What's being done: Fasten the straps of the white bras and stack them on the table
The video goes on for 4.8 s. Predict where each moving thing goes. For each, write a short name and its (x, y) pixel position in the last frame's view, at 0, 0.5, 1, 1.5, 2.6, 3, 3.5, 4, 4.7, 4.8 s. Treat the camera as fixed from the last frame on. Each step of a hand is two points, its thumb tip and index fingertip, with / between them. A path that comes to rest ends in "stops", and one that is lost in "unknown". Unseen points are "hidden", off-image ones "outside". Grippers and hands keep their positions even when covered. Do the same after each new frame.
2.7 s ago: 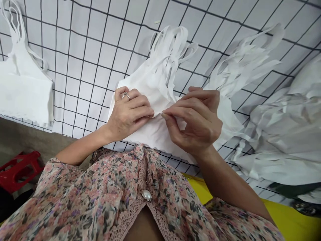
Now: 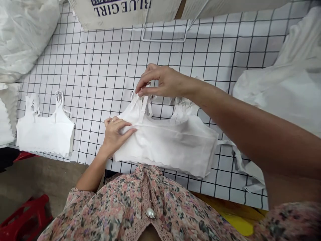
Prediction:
white bra: (166, 142) (164, 142) (164, 141) (169, 141) (161, 140) (161, 139) (158, 138) (155, 137) (161, 143) (162, 141)
left hand: (136, 129)/(132, 128) (135, 123)/(132, 122) (139, 116)/(134, 115) (136, 76)/(130, 79) (124, 151)/(134, 143) (121, 152)/(121, 151) (129, 151)/(136, 136) (166, 123)/(173, 117) (221, 78)/(208, 89) (219, 66)/(211, 76)
right hand: (134, 94)/(135, 95) (144, 84)/(140, 83) (152, 161)/(145, 144) (152, 162)/(146, 144) (200, 150)/(205, 150) (204, 158)/(202, 160) (174, 159)/(176, 140) (177, 93)/(192, 95) (205, 104)/(203, 110) (206, 103)/(203, 109)

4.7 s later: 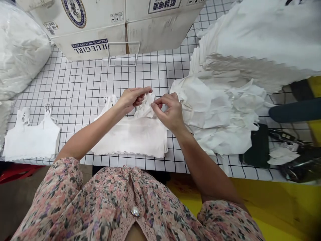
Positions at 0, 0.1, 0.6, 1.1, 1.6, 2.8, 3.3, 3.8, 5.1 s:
left hand: (154, 87)/(149, 94) (151, 81)/(148, 87) (155, 71)/(148, 77) (165, 60)/(160, 77) (155, 101)/(149, 106) (142, 131)/(142, 133) (142, 131)/(142, 133) (140, 131)/(142, 135) (137, 131)/(142, 134)
right hand: (152, 104)/(153, 108) (153, 103)/(154, 108) (154, 95)/(156, 83) (161, 67)/(150, 70) (151, 102)/(146, 104) (144, 130)/(146, 131) (144, 132)/(146, 134) (147, 137)/(146, 140) (147, 131)/(147, 135)

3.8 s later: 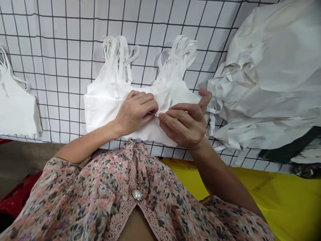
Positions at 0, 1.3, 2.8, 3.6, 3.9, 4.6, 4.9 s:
white bra: (143, 117) (141, 116) (135, 111) (136, 106) (137, 104) hidden hidden
left hand: (149, 108)/(152, 113) (145, 107)/(152, 112) (150, 106)/(147, 99) (122, 109)/(129, 95) (134, 113)/(137, 93) (90, 110)/(86, 108) (102, 109)/(95, 107)
right hand: (157, 117)/(155, 121) (162, 110)/(160, 116) (182, 35)/(180, 43) (179, 102)/(180, 101) (182, 95)/(181, 101) (177, 104)/(187, 99) (165, 110)/(182, 110)

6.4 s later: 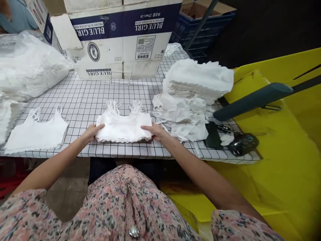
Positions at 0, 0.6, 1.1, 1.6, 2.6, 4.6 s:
stack of white bras: (124, 127) (132, 74) (127, 99) stops
white bra: hidden hidden hidden hidden (167, 110) (124, 120)
left hand: (108, 125)/(104, 127) (102, 65)/(106, 69) (110, 99)/(107, 99) (117, 104)/(118, 94) (155, 109)/(153, 95) (129, 115)/(130, 109)
right hand: (139, 128)/(142, 125) (154, 71)/(148, 75) (140, 100)/(140, 101) (134, 100)/(138, 93) (168, 84)/(168, 91) (129, 111)/(126, 114)

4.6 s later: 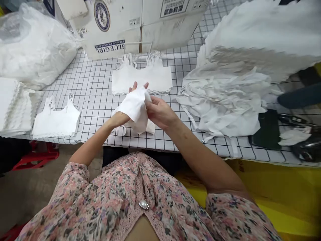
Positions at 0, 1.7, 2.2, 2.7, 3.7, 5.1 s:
white bra: (136, 109) (181, 63) (159, 37) (143, 79) (146, 131) (141, 126)
left hand: (143, 102)/(145, 94) (92, 109)/(95, 86) (108, 38)/(99, 25) (99, 85)/(101, 83) (132, 147)/(130, 128) (134, 105)/(138, 112)
right hand: (143, 99)/(140, 102) outside/(274, 9) outside/(236, 26) unknown

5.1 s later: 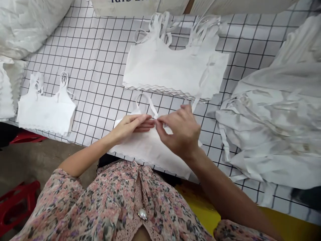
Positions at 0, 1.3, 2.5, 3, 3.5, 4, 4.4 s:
left hand: (149, 112)/(152, 120) (144, 112)/(144, 117) (138, 132)/(133, 129) (142, 131)/(138, 134) stops
right hand: (155, 119)/(156, 126) (156, 137)/(155, 137) (142, 125)/(142, 129) (140, 129)/(141, 133) stops

